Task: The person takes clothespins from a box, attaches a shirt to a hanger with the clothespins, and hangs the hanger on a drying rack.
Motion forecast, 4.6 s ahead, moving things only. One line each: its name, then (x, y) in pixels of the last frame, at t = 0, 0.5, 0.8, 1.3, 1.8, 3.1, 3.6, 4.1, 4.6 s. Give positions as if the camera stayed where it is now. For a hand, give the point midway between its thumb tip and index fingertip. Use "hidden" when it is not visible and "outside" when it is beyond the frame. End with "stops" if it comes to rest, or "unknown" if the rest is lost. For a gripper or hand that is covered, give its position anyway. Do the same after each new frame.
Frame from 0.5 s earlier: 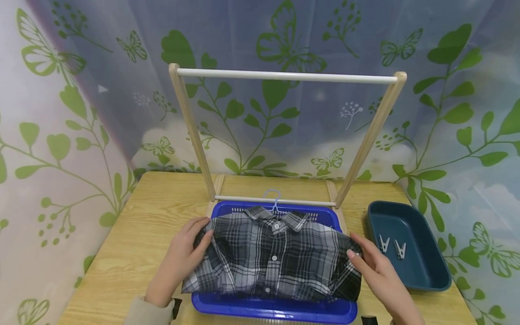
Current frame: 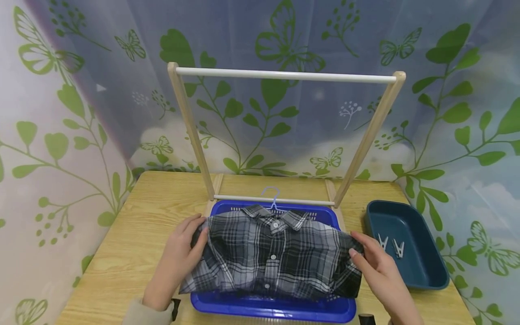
plaid shirt on a light blue hanger: (274, 252) (276, 250) (277, 249) (278, 247) (279, 246) (278, 247) (277, 242) (277, 238) (277, 232)
left hand: (210, 221) (208, 220) (208, 219) (204, 218) (199, 217) (201, 218) (199, 216) (209, 204) (211, 195)
right hand: (345, 235) (345, 232) (343, 231) (344, 226) (348, 228) (354, 229) (348, 223) (348, 215) (350, 204)

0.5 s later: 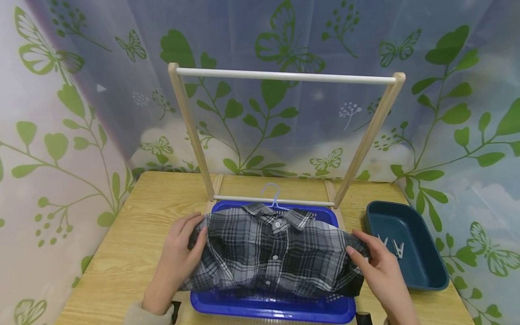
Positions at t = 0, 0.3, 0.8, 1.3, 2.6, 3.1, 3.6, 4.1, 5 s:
plaid shirt on a light blue hanger: (275, 250) (277, 249) (278, 247) (279, 247) (278, 247) (277, 242) (277, 238) (277, 232) (277, 227)
left hand: (208, 220) (208, 219) (204, 218) (199, 217) (202, 218) (199, 216) (209, 205) (211, 196) (200, 197)
right hand: (345, 233) (343, 231) (343, 226) (348, 229) (353, 230) (348, 223) (348, 216) (349, 204) (352, 198)

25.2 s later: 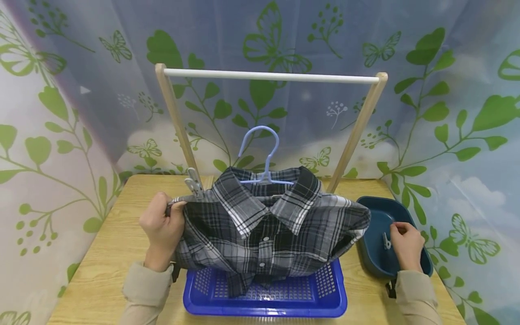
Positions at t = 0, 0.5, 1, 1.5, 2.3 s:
white clothespin: (387, 241) (387, 241) (385, 236) (382, 231) (377, 233)
right hand: (387, 220) (386, 225) (382, 226) (376, 225) (370, 231)

